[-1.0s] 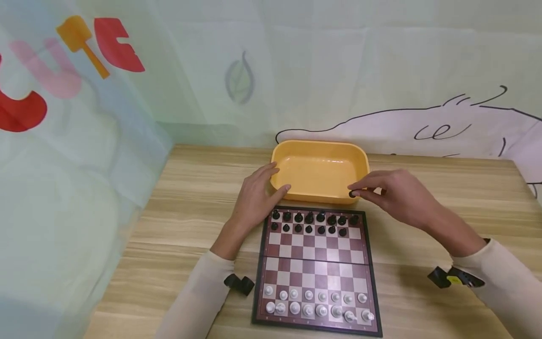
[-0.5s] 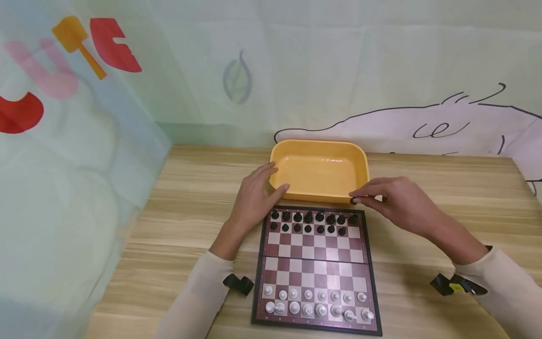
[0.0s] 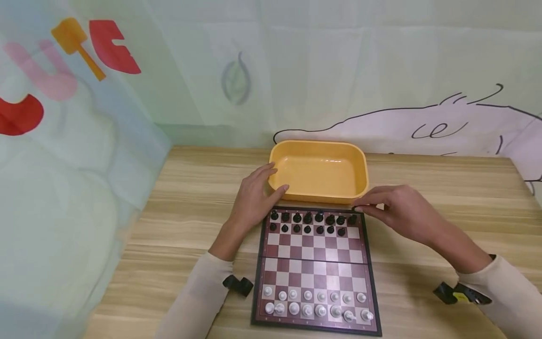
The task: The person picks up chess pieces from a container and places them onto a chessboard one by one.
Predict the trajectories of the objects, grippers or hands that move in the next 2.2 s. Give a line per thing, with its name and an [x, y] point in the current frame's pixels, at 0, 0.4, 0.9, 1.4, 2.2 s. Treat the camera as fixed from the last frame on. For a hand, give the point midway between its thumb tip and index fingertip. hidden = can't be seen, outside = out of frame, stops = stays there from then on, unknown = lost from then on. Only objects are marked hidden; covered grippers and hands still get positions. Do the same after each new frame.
black chess pawn: [354, 209] [354, 217] [354, 225] [354, 227] [352, 232]
right hand: [345, 208] [345, 216] [344, 224] [343, 228] [343, 232]

